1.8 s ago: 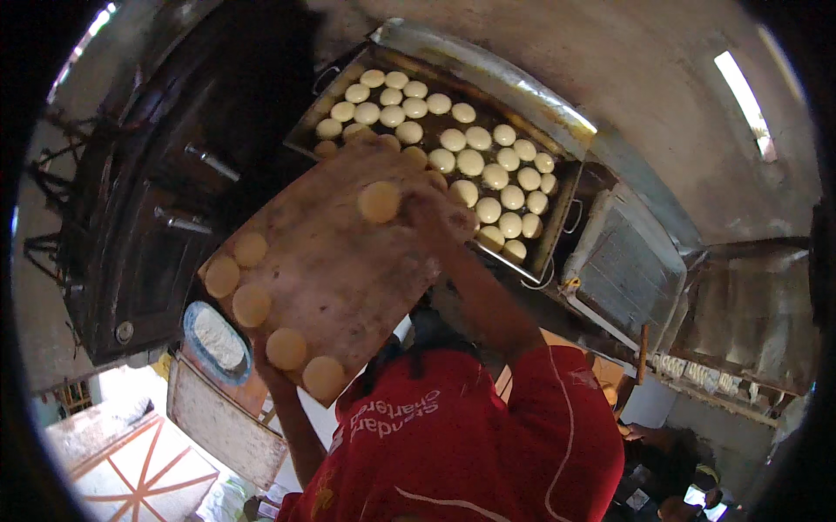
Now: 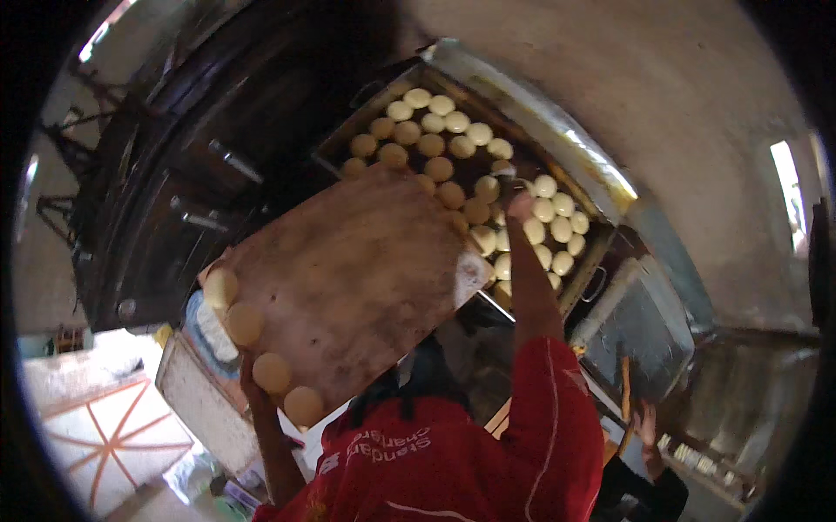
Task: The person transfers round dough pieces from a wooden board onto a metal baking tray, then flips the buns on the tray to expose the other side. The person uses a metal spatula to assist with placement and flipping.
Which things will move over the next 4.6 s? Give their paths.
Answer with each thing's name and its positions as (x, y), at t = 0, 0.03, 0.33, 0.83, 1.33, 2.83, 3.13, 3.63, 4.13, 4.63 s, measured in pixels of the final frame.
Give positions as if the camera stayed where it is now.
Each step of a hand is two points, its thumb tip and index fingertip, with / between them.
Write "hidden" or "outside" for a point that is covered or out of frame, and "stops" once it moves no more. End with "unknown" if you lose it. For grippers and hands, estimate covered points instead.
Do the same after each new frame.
wooden board: (346, 287) (341, 284) (325, 292) (323, 294) (346, 278) (334, 290) (352, 272) (335, 286) (279, 337) (321, 308)
metal spatula: (507, 181) (514, 172) (410, 252) (363, 348) (489, 209) (404, 280) (526, 180) (499, 188) (279, 279) (329, 279)
round dough piece: (303, 405) (304, 403) (322, 387) (345, 372) (468, 218) hidden hidden hidden hidden hidden
round dough piece: (272, 372) (271, 371) (288, 352) (306, 339) (274, 356) (377, 272) (507, 185) hidden hidden hidden
round dough piece: (244, 322) (243, 321) (257, 301) (267, 293) (246, 309) (256, 309) (248, 313) (246, 327) (249, 327) (301, 277)
round dough piece: (221, 287) (218, 285) (211, 286) (209, 311) (227, 280) (220, 297) (233, 276) (218, 295) (167, 347) (202, 318)
left hand: (245, 357)/(257, 346) (245, 356)/(257, 345) (257, 337)/(270, 325) (272, 325)/(282, 314) (245, 342)/(258, 328) (278, 349)/(279, 339) (260, 347)/(261, 332) (268, 359)/(264, 349) (258, 359)/(271, 352) (263, 355)/(270, 342)
right hand: (507, 185)/(509, 184) (512, 182)/(513, 182) (431, 250)/(433, 247) (361, 354)/(364, 352) (490, 218)/(485, 220) (410, 267)/(404, 266) (528, 184)/(529, 186) (513, 194)/(512, 198) (291, 264)/(297, 258) (329, 264)/(324, 265)

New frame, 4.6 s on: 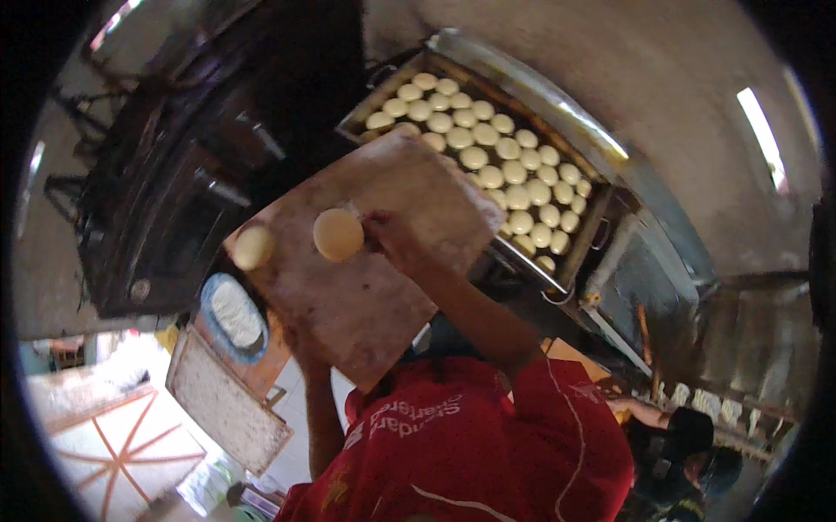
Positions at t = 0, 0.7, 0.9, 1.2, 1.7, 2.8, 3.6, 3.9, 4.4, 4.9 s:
wooden board: (366, 254) (366, 250) (365, 248) (357, 256) (322, 283) (222, 434) (216, 388) (205, 392) stops
metal spatula: (367, 235) (518, 148) (531, 171) (500, 250) (433, 292) (326, 276) (288, 307) stops
round dough piece: (252, 247) (231, 263) (233, 261) (232, 261) (195, 314) (267, 498) (255, 461) stops
left hand: (298, 315)/(303, 305) (268, 337)/(270, 327) (267, 332)/(268, 321) (258, 325)/(263, 317) (234, 372)/(234, 356) (287, 489)/(286, 478) (258, 423)/(254, 424) (292, 358)/(284, 354) (303, 338)/(299, 341) (296, 344)/(295, 342)
right hand: (367, 219)/(361, 223) (525, 145)/(529, 148) (548, 173)/(544, 177) (516, 261)/(513, 261) (452, 302)/(446, 298) (320, 278)/(323, 269) (417, 272)/(425, 285) (425, 254)/(434, 262) (372, 284)/(379, 283) (289, 290)/(299, 287)

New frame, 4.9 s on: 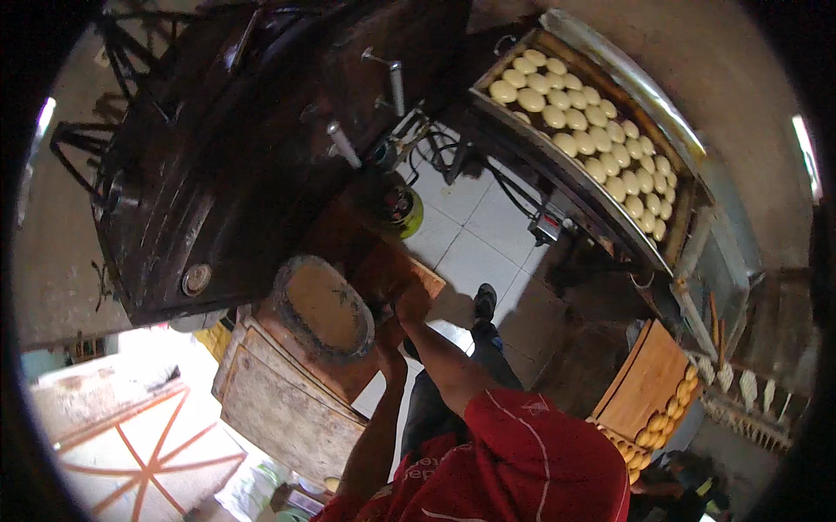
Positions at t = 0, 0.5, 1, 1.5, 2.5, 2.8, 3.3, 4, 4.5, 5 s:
thin wooden stick: hidden (404, 316) (496, 244) (630, 198) (604, 144) (589, 100) (580, 96) (580, 96) (596, 115) (581, 87)
thin wooden stick: hidden (416, 343) (502, 256) hidden hidden (528, 86) (529, 76) (529, 77) stops
left hand: (390, 342)/(386, 340) (411, 361)/(413, 352) (458, 330)/(462, 334) (501, 254)/(514, 269) (514, 146)/(506, 135) (521, 102)/(514, 101) (520, 87)/(517, 87) (519, 86)/(516, 87) (529, 84)/(526, 83) (527, 84)/(524, 84)
right hand: (395, 279)/(405, 276) (430, 343)/(438, 337) (470, 341)/(475, 336) (590, 249)/(576, 246) (616, 184)/(614, 179) (619, 143)/(616, 135) (601, 130)/(596, 121) (595, 131)/(595, 119) (614, 158)/(614, 148) (596, 126)/(596, 111)

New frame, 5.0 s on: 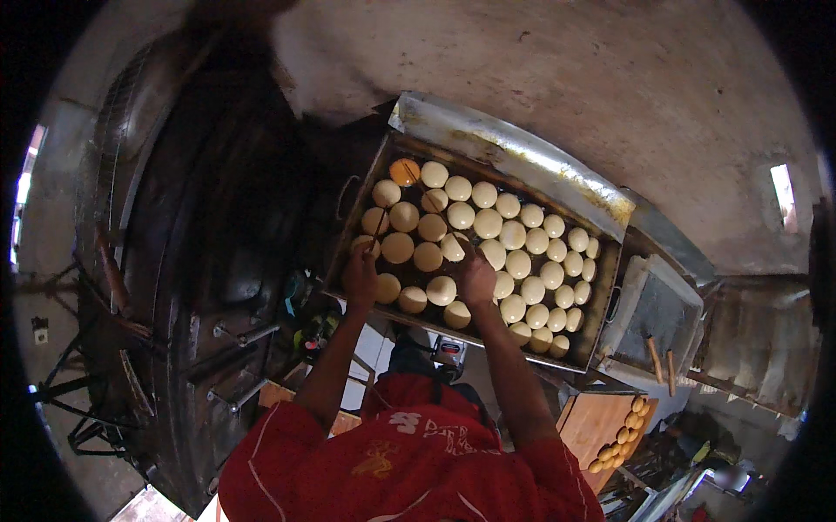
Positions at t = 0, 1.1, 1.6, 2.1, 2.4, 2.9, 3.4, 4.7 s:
thin wooden stick: (440, 213) (532, 333) (507, 300) (477, 217) (455, 223) (459, 238) (472, 222) (485, 264)
thin wooden stick: (379, 224) (379, 277) (372, 282) (407, 181) (369, 210) (367, 225) (388, 195) (395, 220)
left hand: (370, 253)/(370, 243) (374, 307)/(373, 295) (364, 316)/(360, 302) (403, 197)/(400, 188) (362, 234)/(359, 221) (358, 253)/(357, 242) (383, 220)/(379, 211) (391, 240)/(385, 231)
right hand: (463, 264)/(463, 241) (527, 387)/(526, 382) (527, 352)/(529, 340) (513, 263)/(507, 245) (490, 255)/(482, 242) (491, 270)/(483, 256) (506, 279)/(504, 261) (520, 319)/(517, 299)

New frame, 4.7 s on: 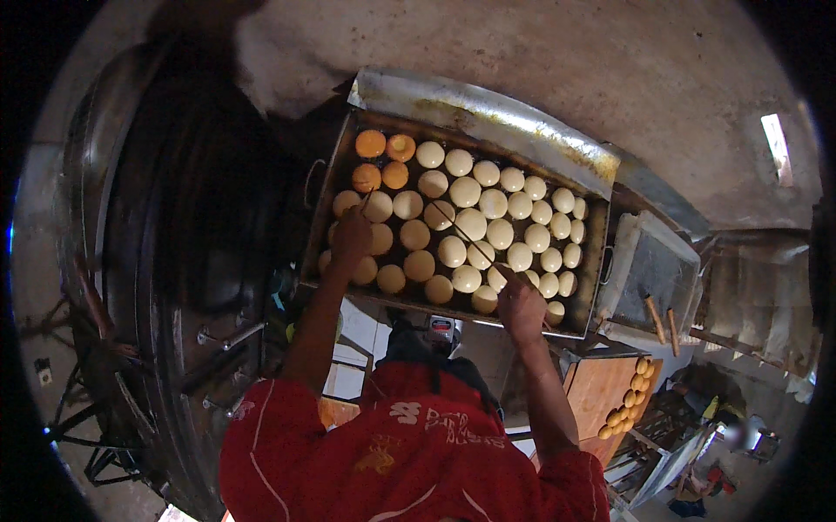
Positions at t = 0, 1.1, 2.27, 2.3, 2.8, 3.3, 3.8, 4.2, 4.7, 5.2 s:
thin wooden stick: (464, 235) (443, 281) (415, 267) (413, 268) (418, 271) (452, 295) (480, 312) (489, 311) (475, 293) (474, 288)
thin wooden stick: (367, 200) (352, 235) hidden hidden hidden hidden hidden hidden (404, 238) (403, 220)
round dough piece: (342, 234) (342, 234) (342, 234) (335, 236) (359, 230) stops
round dough piece: (333, 266) (333, 266) (333, 266) (333, 266) (328, 267) (338, 249) stops
round dough piece: hidden hidden (435, 289) (435, 289) (435, 289) (435, 289) (435, 289) (435, 289) (418, 281) (416, 279)
round dough piece: hidden hidden (423, 264) (423, 264) (423, 264) (423, 264) (423, 264) (423, 264) (423, 264) (407, 252)
left hand: (365, 220)/(358, 212) (354, 252)/(349, 249) (319, 284)/(312, 272) (317, 285)/(310, 273) (313, 288)/(308, 277) (337, 278)/(334, 261) (369, 287)/(368, 282) (406, 290)/(399, 293) (400, 262)/(386, 260) (401, 240)/(393, 235)
right hand: (507, 289)/(502, 269) (492, 316)/(484, 302) (445, 288)/(433, 273) (444, 287)/(431, 272) (456, 283)/(440, 270) (505, 314)/(494, 302) (521, 340)/(514, 331) (532, 330)/(526, 319) (506, 321)/(507, 317) (508, 314)/(503, 302)

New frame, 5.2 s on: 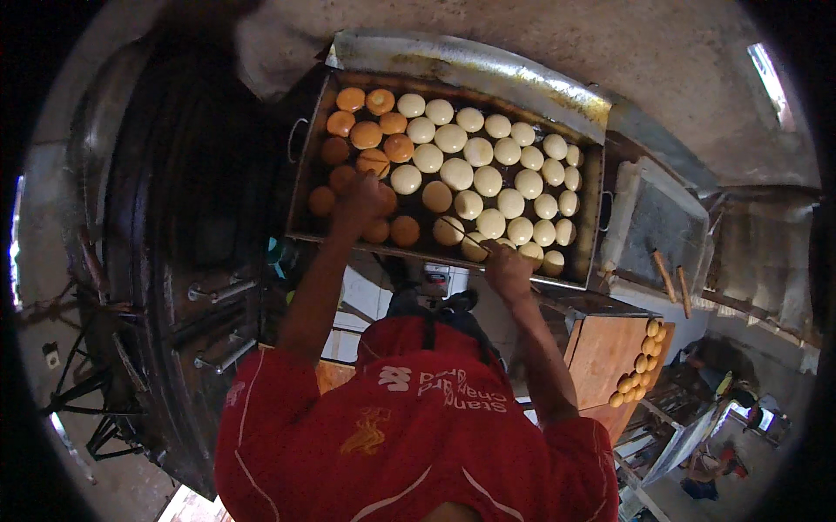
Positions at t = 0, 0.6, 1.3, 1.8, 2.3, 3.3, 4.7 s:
thin wooden stick: (457, 231) (505, 171) (490, 152) (466, 148) (494, 201) (466, 185) (495, 256)
thin wooden stick: (381, 170) (399, 149) (414, 104) (381, 101) (405, 135) (403, 135) hidden
left hand: (380, 189)/(373, 186) (389, 165)/(388, 157) (415, 115)/(409, 112) (385, 111)/(379, 109) (401, 151)/(399, 143) (402, 144)/(397, 140) (401, 224)/(398, 218)
right hand: (495, 257)/(489, 244) (529, 222)/(530, 202) (517, 190)/(516, 178) (494, 176)/(489, 165) (529, 245)/(527, 227) (493, 218)/(492, 203) (537, 296)/(532, 275)

